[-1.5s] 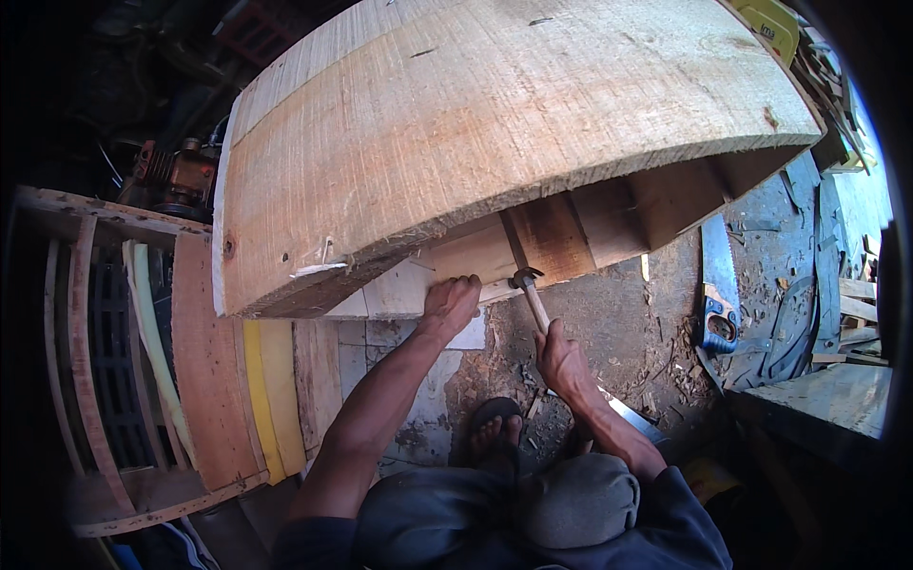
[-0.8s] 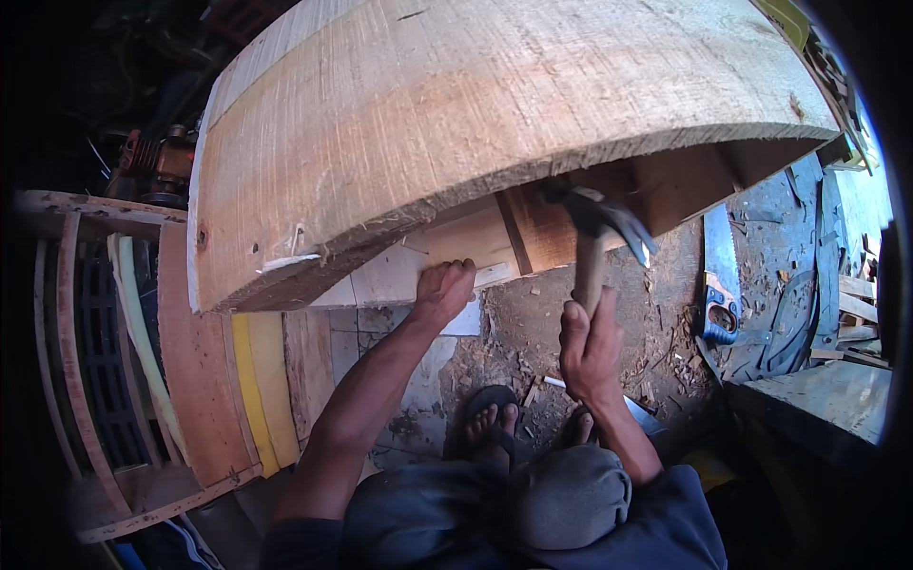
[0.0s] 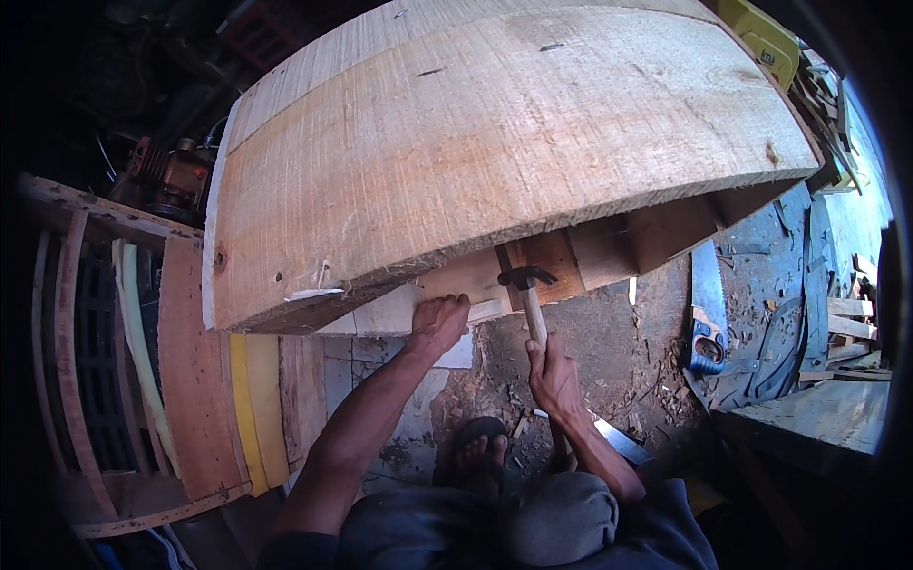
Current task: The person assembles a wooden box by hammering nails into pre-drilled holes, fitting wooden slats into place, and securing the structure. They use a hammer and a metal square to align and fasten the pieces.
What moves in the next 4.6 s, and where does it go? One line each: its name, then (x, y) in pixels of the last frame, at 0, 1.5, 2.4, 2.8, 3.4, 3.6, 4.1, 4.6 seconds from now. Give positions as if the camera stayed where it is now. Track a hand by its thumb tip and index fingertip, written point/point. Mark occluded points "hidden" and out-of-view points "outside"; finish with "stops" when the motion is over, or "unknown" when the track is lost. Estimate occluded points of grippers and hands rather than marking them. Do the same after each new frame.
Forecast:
wooden box frame: (485, 171) (485, 171) (477, 179) (465, 207) (834, 366) hidden (807, 456) (776, 475)
claw hammer with wooden handle: (536, 325) (646, 396) (657, 425) (657, 425) (657, 414) (653, 396) (636, 375) (543, 367)
left hand: (467, 320)/(456, 301) (468, 373)/(444, 352) (401, 283)/(388, 282) (280, 215)/(236, 185) (562, 290)/(525, 154) (497, 385)/(501, 240) (483, 344)/(466, 192) (469, 346)/(460, 211)
right hand: (533, 336)/(546, 334) (636, 397)/(648, 398) (680, 218)/(688, 195) (615, 273)/(617, 261) (660, 370)/(667, 356) (651, 416)/(669, 405) (613, 397)/(630, 384) (550, 383)/(558, 370)

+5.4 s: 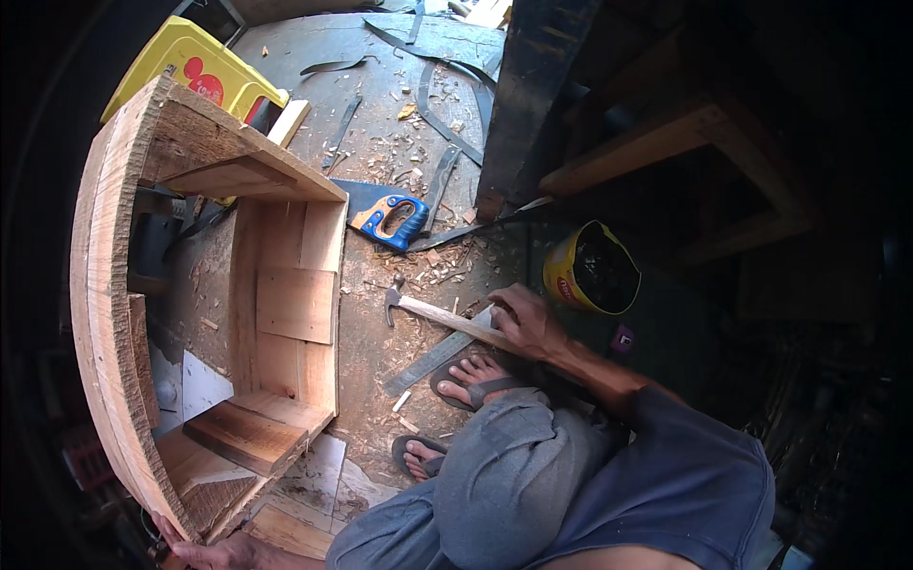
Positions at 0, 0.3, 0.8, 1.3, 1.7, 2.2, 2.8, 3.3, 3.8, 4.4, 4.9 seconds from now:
wooden box frame: (207, 313) (198, 304) (226, 309) (217, 308) (169, 296) (214, 157) stops
hand saw with blue handle: (377, 211) (377, 211) (402, 196) (390, 182) stops
left hand: (171, 553)/(153, 515) (184, 551)/(164, 525) outside/(178, 545) outside/(184, 549) (170, 540)/(153, 509) (171, 529)/(149, 492) (251, 515)/(235, 477) (327, 422)/(323, 399) (324, 408)/(320, 402) (386, 369)/(378, 359) (436, 270)/(404, 303)
right hand: (495, 314)/(492, 299) (427, 267)/(421, 245) (431, 197)/(436, 190) (399, 159)/(373, 188) (316, 180)/(319, 181) (613, 247)/(611, 250) (577, 243)/(577, 246) (567, 236)/(570, 236) (591, 259)/(590, 255) (605, 376)/(598, 364) outside

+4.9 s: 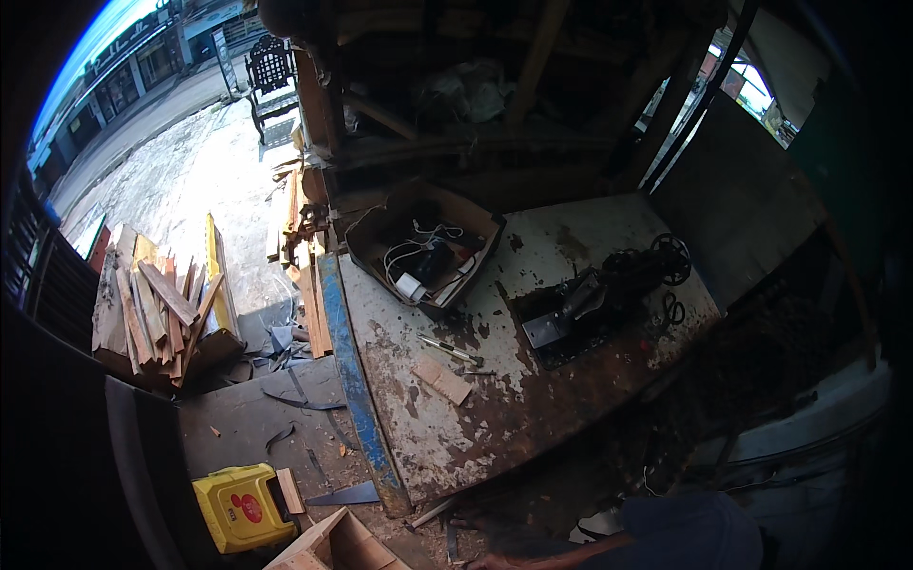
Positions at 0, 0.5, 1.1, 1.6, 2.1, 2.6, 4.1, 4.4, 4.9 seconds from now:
claw hammer with wooden handle: (432, 513) (432, 513) (432, 513) (432, 513) (432, 513) (432, 513) (426, 503) (417, 530) outside
left hand: (434, 551)/(431, 551) (436, 564)/(434, 566) (426, 558)/(423, 561) (458, 564)/(447, 556) outside (571, 568)/(560, 567) outside outside outside
right hand: (475, 569)/outside (483, 550)/(472, 548) (492, 466)/(486, 461) (507, 515)/(497, 505) outside (635, 546)/(629, 535) (441, 487)/(438, 481) (435, 501)/(429, 492) outside

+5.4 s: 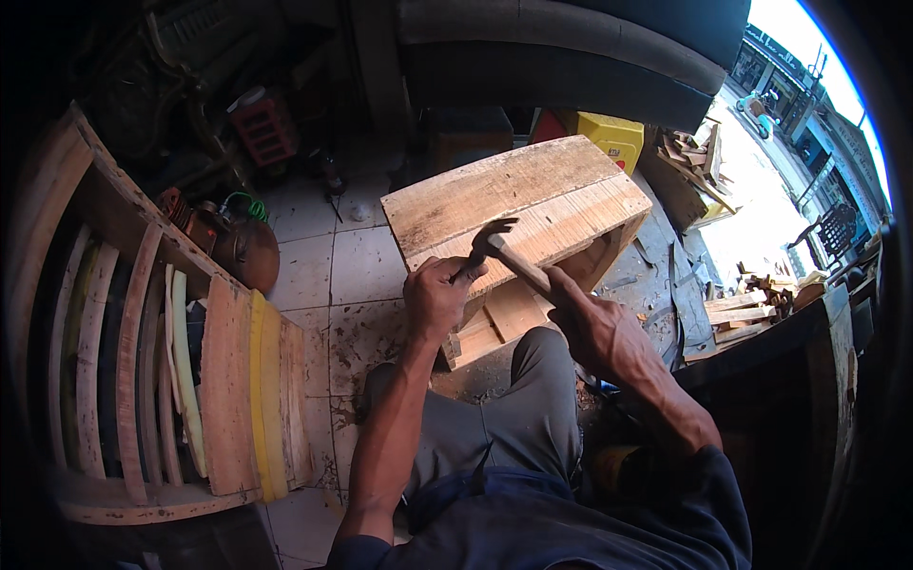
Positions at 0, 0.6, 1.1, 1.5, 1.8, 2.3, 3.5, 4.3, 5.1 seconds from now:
claw hammer with wooden handle: (531, 275) (587, 217) (560, 282) (569, 299) (704, 249) (559, 295) (542, 337) (573, 335) (541, 300)
left hand: (483, 269)/(475, 264) (482, 309)/(440, 270) (484, 313)/(446, 279) (486, 323)/(447, 290) (485, 314)/(447, 277) (486, 319)/(447, 284) (429, 363)/(435, 348) (459, 269)/(471, 267) (492, 296)/(488, 288)
right hand: (560, 312)/(560, 264) (581, 275)/(600, 238) (572, 319)/(580, 298) (589, 325)/(598, 313) (651, 282)/(633, 292) (577, 342)/(596, 326) (521, 384)/(535, 377) (551, 378)/(562, 372) (561, 360)/(568, 318)

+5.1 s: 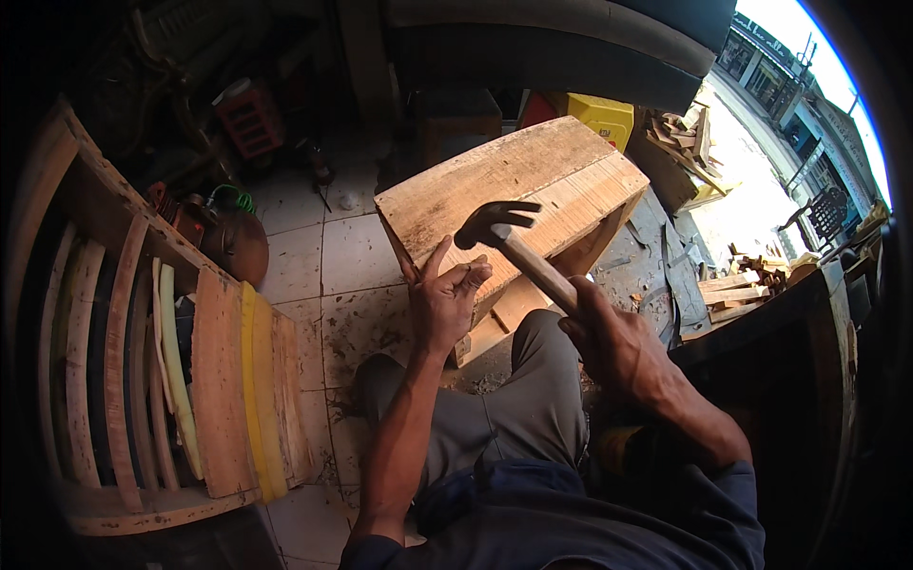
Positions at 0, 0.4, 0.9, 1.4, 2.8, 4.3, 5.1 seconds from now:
wooden box frame: (506, 225) (506, 225) (499, 233) (514, 235) (520, 242) (523, 239) (526, 234)
claw hammer with wooden handle: (542, 275) (543, 243) (750, 141) (661, 258) (598, 300) (469, 235) (620, 409)
steel nail: (479, 266) (459, 277) (419, 287) (419, 287) hidden hidden hidden
left hand: (491, 272)/(486, 266) (483, 276)/(478, 257) (409, 210)/(368, 202) (430, 208)/(389, 199) (424, 215)/(385, 207) (372, 219)/(412, 230) (408, 192)/(410, 197)
right hand: (568, 335)/(573, 291) (602, 297)/(602, 248) (693, 241)/(670, 256) (644, 329)/(650, 320) (604, 356)/(627, 342) (501, 245)/(529, 240) (607, 417)/(611, 424)

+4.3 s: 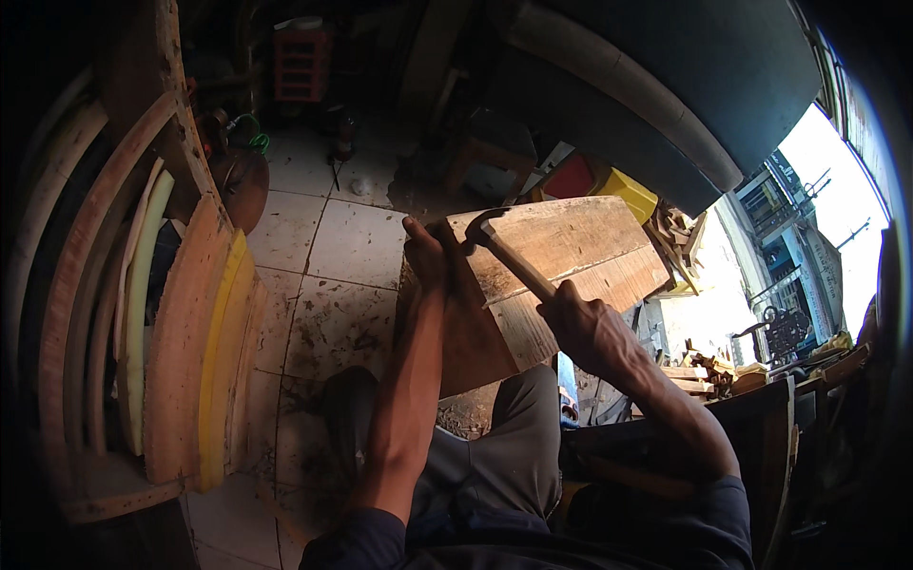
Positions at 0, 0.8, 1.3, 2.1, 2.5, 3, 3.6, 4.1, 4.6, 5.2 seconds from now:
wooden box frame: (539, 288) (548, 284) (502, 257) (487, 239) (485, 240) (457, 294) (447, 303) (442, 310) (435, 301) (425, 297)
claw hammer with wooden handle: (528, 274) (572, 464) hidden hidden hidden hidden hidden hidden hidden hidden
left hand: (409, 216)/(439, 243) (458, 205)/(454, 210) (406, 163)/(404, 166) (352, 157)/(354, 168) (353, 162)/(356, 172) (254, 325)/(256, 325) (379, 329)/(363, 333) (364, 350)/(356, 360) (347, 365)/(343, 374) (344, 371)/(339, 378)
right hand: (558, 294)/(581, 297) (559, 470)/(559, 477) (545, 389)/(552, 387) (509, 338)/(498, 343) (500, 347)/(508, 340) (522, 338)/(531, 332) (532, 380)/(518, 373) (540, 377)/(526, 381) (539, 299)/(551, 287) (576, 293)/(586, 283)

